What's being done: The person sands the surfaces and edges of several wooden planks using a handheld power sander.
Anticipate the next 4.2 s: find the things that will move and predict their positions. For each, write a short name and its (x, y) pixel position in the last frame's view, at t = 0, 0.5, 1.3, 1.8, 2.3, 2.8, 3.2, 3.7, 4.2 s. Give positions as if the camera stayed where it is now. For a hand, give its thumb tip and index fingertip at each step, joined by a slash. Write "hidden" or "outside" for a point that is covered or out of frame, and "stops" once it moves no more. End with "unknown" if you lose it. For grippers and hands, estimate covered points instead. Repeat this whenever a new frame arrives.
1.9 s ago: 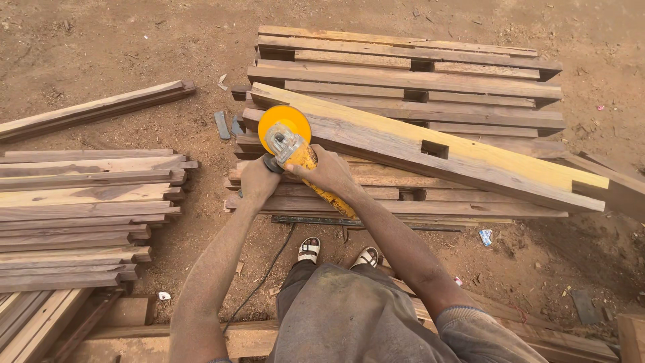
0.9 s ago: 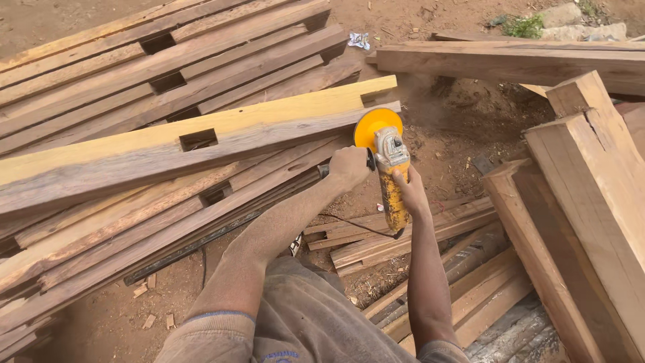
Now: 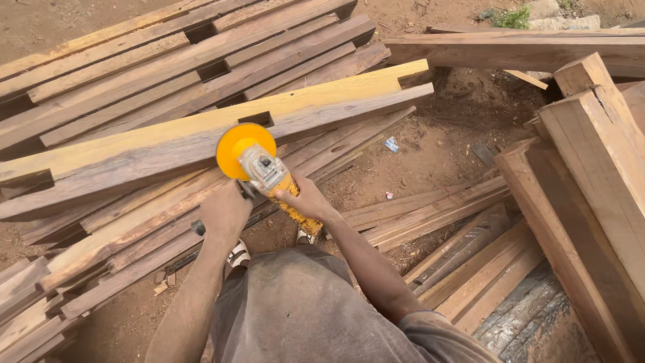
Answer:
yellow power sander: (271, 178) (112, 288) (124, 318) (205, 232) (205, 174) (110, 182) (131, 176) (144, 170) (148, 162)
long notched wooden plank with one yellow side: (214, 137) (212, 134) (221, 137) (231, 134) stops
left hand: (243, 196)/(239, 196) (110, 314)/(102, 320) (129, 341)/(123, 347) (201, 264)/(197, 265) (179, 204)/(172, 205) (86, 210)/(88, 208) (104, 201)/(107, 200) (118, 191)/(115, 189) (118, 183)/(116, 179)
right hand: (276, 193)/(280, 171) (246, 143)/(267, 112) (231, 117)/(267, 130) (236, 248)/(213, 204) (218, 168)/(213, 142) (96, 176)/(97, 152) (124, 171)/(124, 145) (132, 164)/(138, 140) (141, 156)/(149, 132)

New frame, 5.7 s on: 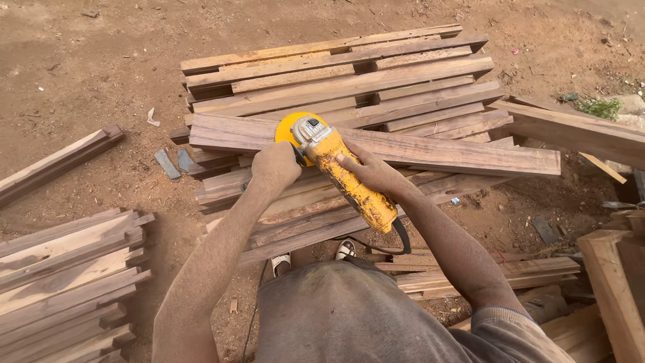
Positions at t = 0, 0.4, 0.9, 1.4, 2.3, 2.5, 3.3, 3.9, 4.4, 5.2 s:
yellow power sander: (331, 161) (408, 170) (507, 198) (436, 184) (296, 176) (350, 188) (387, 177) (253, 187) (283, 182) (339, 201)
left hand: (291, 164)/(286, 161) (369, 167)/(362, 164) (472, 174)/(467, 170) (398, 167)/(392, 162) (256, 183)/(238, 174) (307, 180)/(293, 169) (367, 167)/(351, 153) (280, 168)/(260, 155) (278, 182)/(255, 169) (279, 201)/(261, 183)
right hand: (340, 158)/(342, 139) (420, 170)/(420, 149) (522, 193)/(515, 177) (451, 181)/(445, 163) (314, 194)/(320, 155) (376, 204)/(380, 172) (405, 188)/(410, 164) (270, 195)/(241, 212) (322, 235)/(297, 202) (372, 233)/(342, 205)

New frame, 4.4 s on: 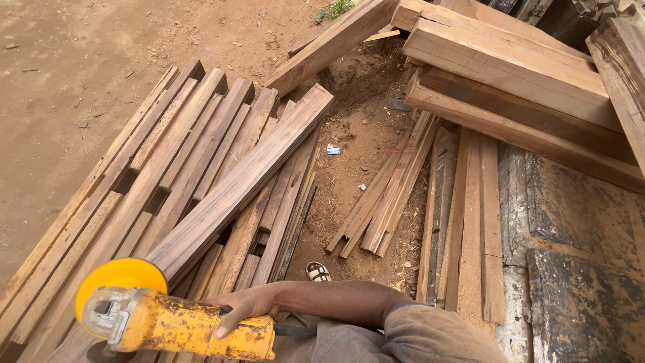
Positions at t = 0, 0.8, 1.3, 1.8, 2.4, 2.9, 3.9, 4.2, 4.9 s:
yellow power sander: (161, 321) (207, 290) (160, 321) (142, 338) (276, 217) (294, 179) (326, 140) (329, 132) (328, 131)
left hand: (163, 321)/(139, 331) (167, 344)/(142, 346) outside outside (246, 255)/(235, 266) (259, 210)/(246, 224) (291, 155)/(277, 169) (293, 145)/(278, 164) (295, 146)/(281, 160)
right hand: (220, 331)/(191, 319) (237, 296)/(209, 293) (187, 328)/(170, 302) (167, 340)/(143, 317) (306, 213)/(278, 215) (320, 175)/(299, 186) (350, 141)/(330, 154) (350, 131)/(328, 142) (353, 128)/(329, 133)

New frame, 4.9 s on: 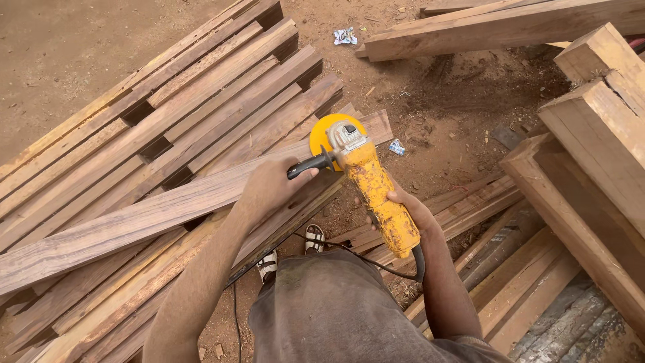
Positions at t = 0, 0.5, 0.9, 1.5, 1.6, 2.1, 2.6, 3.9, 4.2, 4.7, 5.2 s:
yellow power sander: (364, 173) (368, 189) (386, 180) (376, 191) (365, 192) (299, 199) (198, 220) (326, 191) (361, 189) (348, 187) (334, 185)
left hand: (315, 173)/(298, 174) (320, 180)/(305, 178) (339, 163)/(321, 162) (330, 172)/(314, 165) (318, 175)/(303, 170) (249, 194)/(237, 193) (141, 231)/(136, 228) (278, 191)/(263, 189) (314, 179)/(298, 179) (297, 185)/(283, 190) (286, 182)/(263, 193)
right hand: (389, 194)/(368, 171) (391, 213)/(371, 186) (404, 201)/(380, 183) (393, 214)/(372, 193) (384, 217)/(367, 194) (319, 225)/(306, 196) (212, 243)/(202, 209) (351, 219)/(334, 187) (383, 214)/(362, 196) (373, 211)/(355, 185) (359, 209)/(335, 195)

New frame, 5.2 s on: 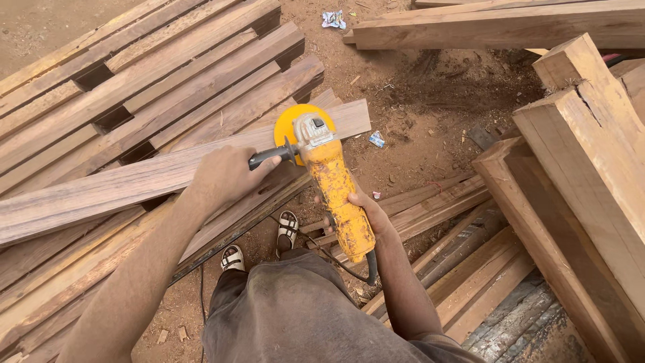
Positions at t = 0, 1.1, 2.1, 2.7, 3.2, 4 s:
yellow power sander: (326, 169) (358, 165) outside (218, 200) (423, 160) (189, 294)
left hand: (277, 162)/(249, 172) (319, 147)/(279, 154) outside (169, 208)/(148, 221) (375, 161)/(354, 143) outside
right hand: (352, 195)/(326, 180) (380, 180)/(351, 174) outside (240, 220)/(229, 186) (451, 184)/(419, 171) (298, 264)/(272, 234)

